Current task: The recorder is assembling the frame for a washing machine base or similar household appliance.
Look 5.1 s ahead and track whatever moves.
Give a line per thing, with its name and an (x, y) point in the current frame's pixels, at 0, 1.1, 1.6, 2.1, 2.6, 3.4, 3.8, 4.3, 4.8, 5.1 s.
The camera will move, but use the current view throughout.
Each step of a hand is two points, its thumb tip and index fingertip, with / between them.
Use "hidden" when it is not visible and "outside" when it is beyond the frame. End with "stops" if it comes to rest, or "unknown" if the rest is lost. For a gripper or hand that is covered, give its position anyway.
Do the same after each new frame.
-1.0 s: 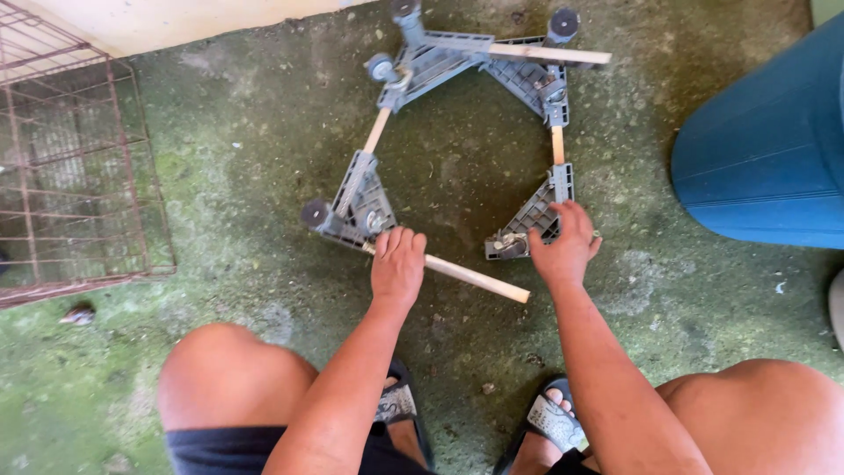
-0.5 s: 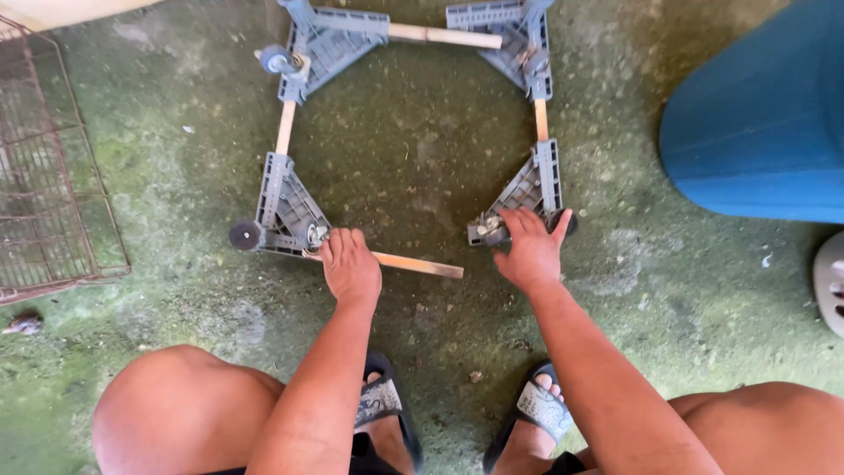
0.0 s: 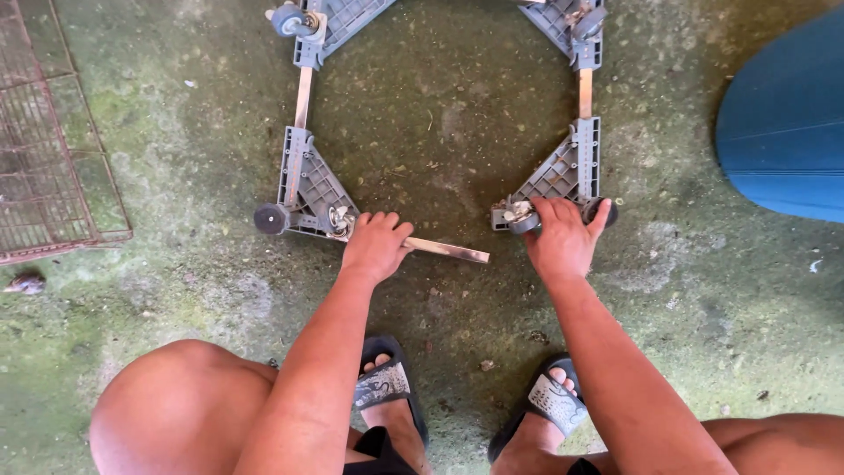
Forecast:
grey wheeled base half with two protruding metal bars: (303, 99) (321, 116) (308, 111) (309, 107) (305, 113) (302, 106) (304, 105) (288, 95) (288, 95) (272, 123)
grey wheeled base half with one short metal bar: (585, 95) (660, 114) (624, 112) (622, 112) (609, 112) (609, 109) (604, 112) (601, 114) (586, 110) (583, 131)
left hand: (404, 246)/(400, 232) (454, 246)/(453, 230) (437, 240)/(440, 223) (465, 241)/(483, 225) (485, 238)/(491, 224) (485, 235)/(491, 223) (485, 237)/(497, 201) (461, 183)/(451, 155) (318, 106)/(228, 80) (287, 165)/(269, 138)
right hand: (529, 233)/(535, 201) (573, 242)/(591, 213) (553, 245)/(562, 217) (542, 242)/(556, 218) (537, 244)/(548, 218) (534, 238)/(547, 213) (525, 250)/(540, 212) (534, 240)/(539, 193) (560, 165)/(609, 132) (569, 195)/(604, 155)

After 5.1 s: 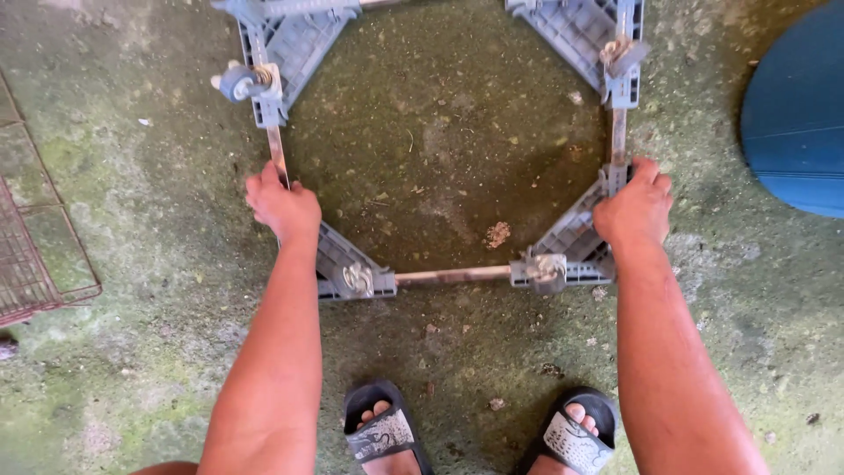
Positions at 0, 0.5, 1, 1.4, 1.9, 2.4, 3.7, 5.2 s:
grey wheeled base half with two protruding metal bars: (277, 153) (273, 193) (282, 197) (287, 212) (302, 243) (307, 237) (292, 232) (300, 228)
grey wheeled base half with one short metal bar: (618, 137) (623, 155) (635, 140) (645, 142) (648, 190) (655, 203) (650, 231) (656, 222)
left hand: (297, 191)/(277, 165) (482, 71)/(479, 22) (471, 34)/(472, 8) (483, 56)/(476, 20) (510, 111)/(490, 64) (540, 120)/(505, 71) (306, 238)/(292, 232) (313, 229)/(300, 226)
right hand: (604, 209)/(643, 162) (514, 81)/(531, 22) (524, 56)/(535, 8) (547, 80)/(548, 25) (545, 111)/(556, 67) (547, 121)/(565, 71) (627, 233)/(667, 208) (639, 222)/(678, 192)

